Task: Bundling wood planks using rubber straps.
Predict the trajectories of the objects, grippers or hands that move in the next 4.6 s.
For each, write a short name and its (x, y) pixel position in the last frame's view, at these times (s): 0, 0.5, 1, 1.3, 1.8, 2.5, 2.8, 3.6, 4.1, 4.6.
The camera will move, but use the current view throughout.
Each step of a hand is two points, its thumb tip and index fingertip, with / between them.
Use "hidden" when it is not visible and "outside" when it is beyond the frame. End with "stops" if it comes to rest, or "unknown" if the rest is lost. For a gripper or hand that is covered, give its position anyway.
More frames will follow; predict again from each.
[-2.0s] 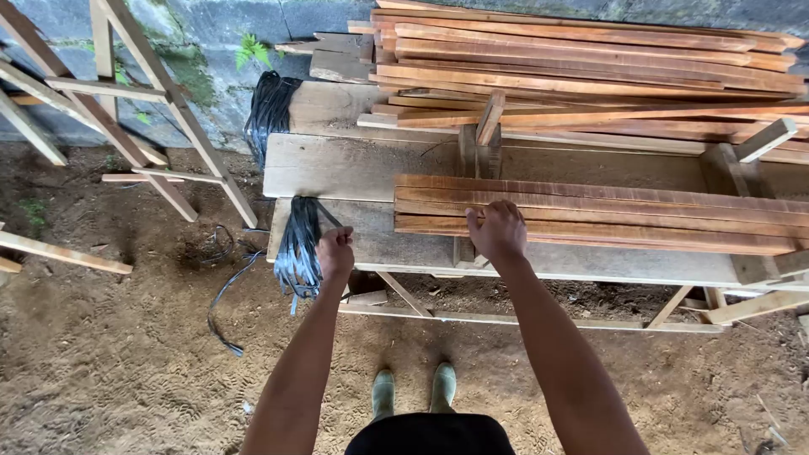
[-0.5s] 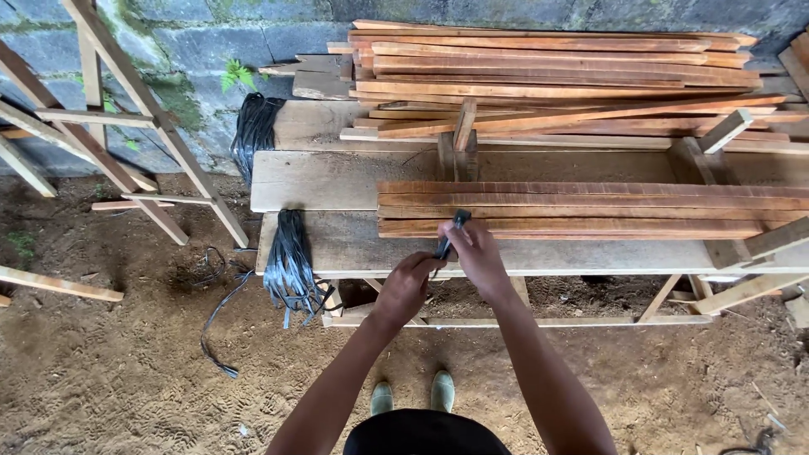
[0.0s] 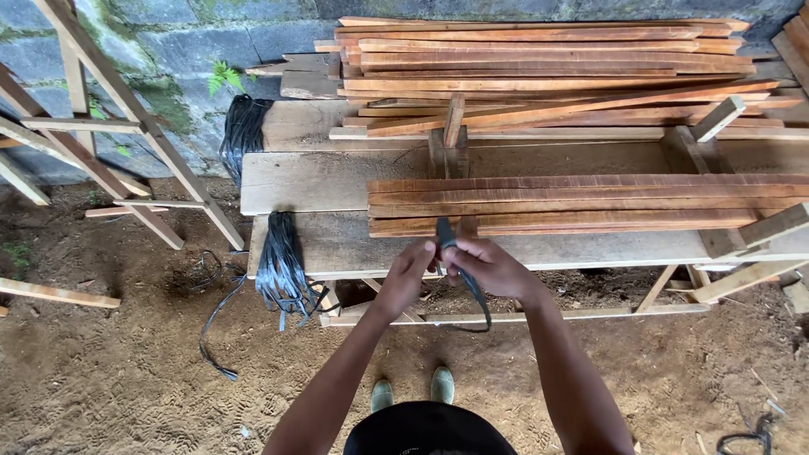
black rubber strap: (453, 259) (431, 236) (429, 210) (434, 198) (452, 156) (522, 153) (568, 142) (580, 119) (536, 155) (507, 177)
left hand: (439, 240)/(455, 257) (403, 223)/(425, 230) (381, 199)/(401, 202) (385, 188)/(402, 191) (435, 156)/(434, 160) (506, 150)/(506, 149) (515, 140)/(513, 141) (510, 169)/(510, 171) (508, 254)/(508, 249) (498, 254)/(497, 261)
right hand: (452, 250)/(438, 263) (505, 250)/(499, 257) (593, 220)/(589, 222) (597, 203)/(598, 203) (581, 166)/(581, 158) (548, 161)/(545, 157) (588, 144)/(588, 139) (589, 125)/(587, 119) (546, 149)/(542, 147) (519, 186)/(515, 190)

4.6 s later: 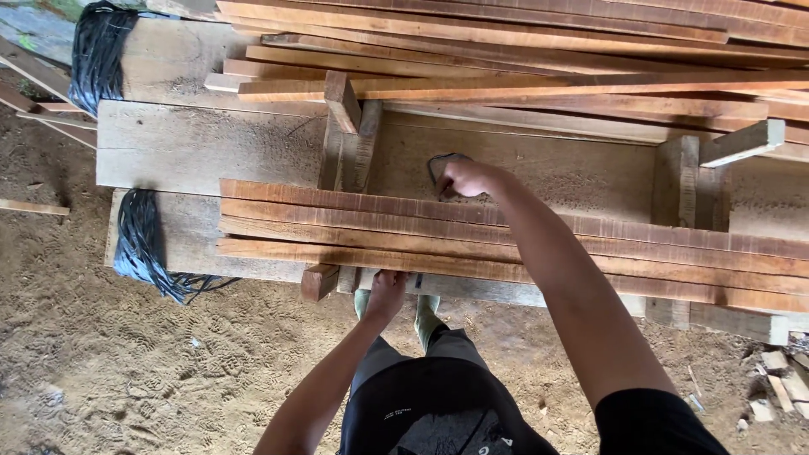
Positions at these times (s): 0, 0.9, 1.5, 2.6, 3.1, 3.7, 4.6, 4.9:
black rubber strap: (437, 177) (451, 210) (445, 249) (388, 259) (410, 220) (407, 212) (398, 215) (396, 218)
left hand: (406, 272)/(407, 278) (421, 283)/(428, 286) (412, 314)/(421, 316) (358, 235)/(376, 243) (388, 171)/(416, 171) (408, 179)/(423, 165) (408, 171)/(409, 162) (412, 183)/(419, 180)
right hand: (448, 194)/(444, 195) (435, 216)/(435, 221) (437, 306)/(437, 278) (425, 218)/(411, 203) (421, 180)/(416, 176) (413, 187)/(415, 179) (424, 179)/(428, 173) (417, 185)/(413, 182)

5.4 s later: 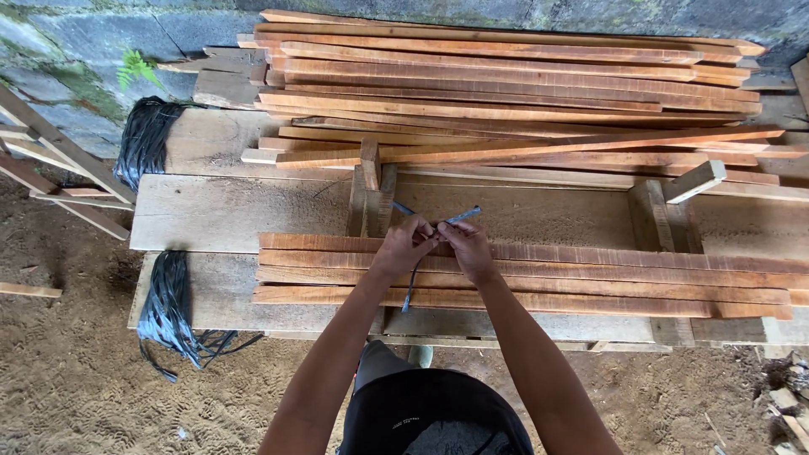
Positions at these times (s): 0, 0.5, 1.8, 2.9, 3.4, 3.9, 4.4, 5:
left hand: (433, 240)/(430, 233) (422, 233)/(426, 248) (422, 216)/(421, 220) (405, 226)/(408, 225) (414, 211)/(415, 216) (400, 229)/(403, 231) (403, 222)/(401, 218) (398, 237)/(396, 237)
right hand: (438, 223)/(437, 224) (444, 229)/(442, 226) (433, 223)/(441, 224) (420, 226)/(422, 227) (422, 207)/(422, 204) (424, 203)/(425, 210) (412, 223)/(411, 212) (416, 217)/(416, 225)

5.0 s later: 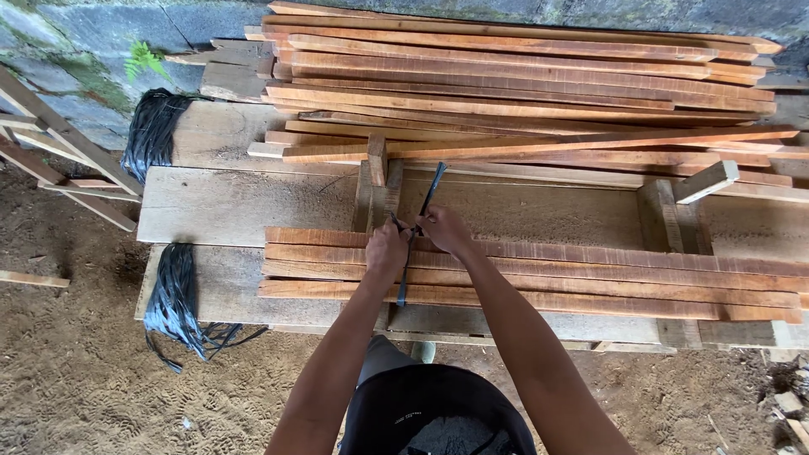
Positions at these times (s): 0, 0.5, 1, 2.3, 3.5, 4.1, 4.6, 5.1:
black rubber strap: (407, 257) (408, 256) (408, 256) (409, 243) stops
left hand: (405, 234)/(403, 234) (400, 239)/(395, 243) (401, 231)/(394, 226) (395, 248)/(407, 249) (385, 232)/(397, 235) (392, 241)/(404, 245) (390, 233)/(403, 240) (388, 242)/(401, 249)
right hand: (423, 214)/(423, 223) (430, 209)/(429, 211) (428, 210)/(430, 210) (417, 213)/(415, 212) (423, 194)/(429, 200) (411, 192)/(408, 204) stops

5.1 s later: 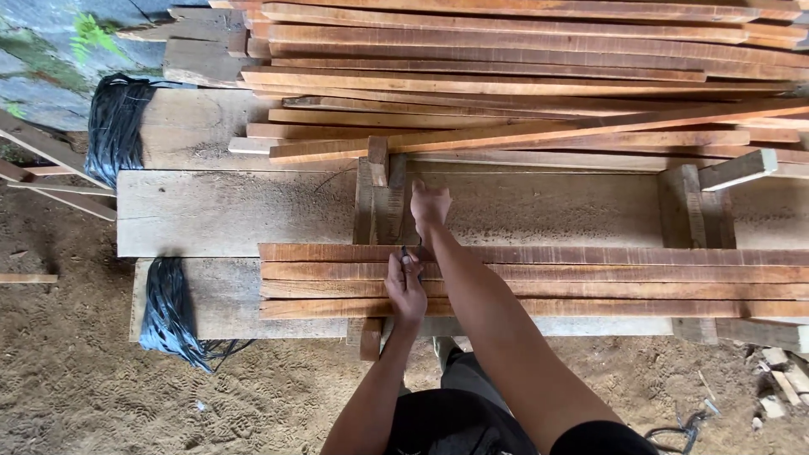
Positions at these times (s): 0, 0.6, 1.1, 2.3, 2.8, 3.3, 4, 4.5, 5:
left hand: (403, 255)/(418, 263) (397, 253)/(415, 257) (398, 252)/(412, 258) (404, 256)/(418, 264) (398, 255)/(415, 259) (399, 248)/(411, 255) (398, 242)/(414, 246) (398, 234)/(414, 242) (400, 218)/(411, 222)
right hand: (419, 186)/(415, 203) (420, 201)/(418, 206) (419, 187)/(415, 198) (417, 189)/(414, 203) (416, 189)/(419, 205) (417, 194)/(422, 202) (416, 186)/(413, 199) (422, 184)/(423, 196) (464, 200)/(453, 217)

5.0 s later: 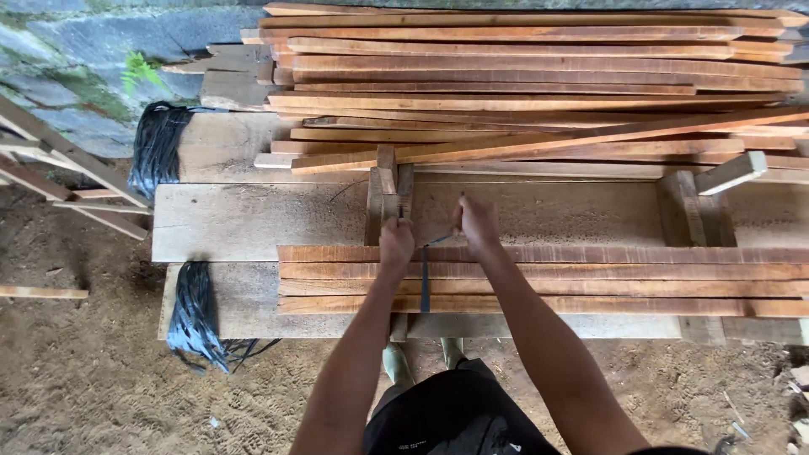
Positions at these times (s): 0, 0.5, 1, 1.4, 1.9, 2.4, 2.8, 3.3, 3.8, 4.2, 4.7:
black rubber strap: (425, 259) (422, 272) (424, 279) (424, 278) (424, 280) (425, 279) (425, 277) (425, 276) (423, 278) stops
left hand: (403, 223)/(414, 227) (395, 221)/(403, 222) (400, 231)/(395, 230) (417, 246)/(413, 252) (420, 245)/(423, 252) (427, 248)/(426, 246) (427, 252)/(419, 248) (424, 252)/(420, 257) (426, 250)/(418, 254) (420, 256)/(414, 253) (417, 266)/(402, 253)
right hand: (462, 204)/(453, 220) (433, 273)/(427, 262) (432, 273)/(423, 256) (431, 275)/(424, 259) (444, 269)/(432, 257) (466, 253)/(455, 244) (435, 229)/(426, 229) (412, 224)/(407, 219) (427, 268)/(422, 247) (425, 266)/(418, 248) (421, 269)/(424, 270)

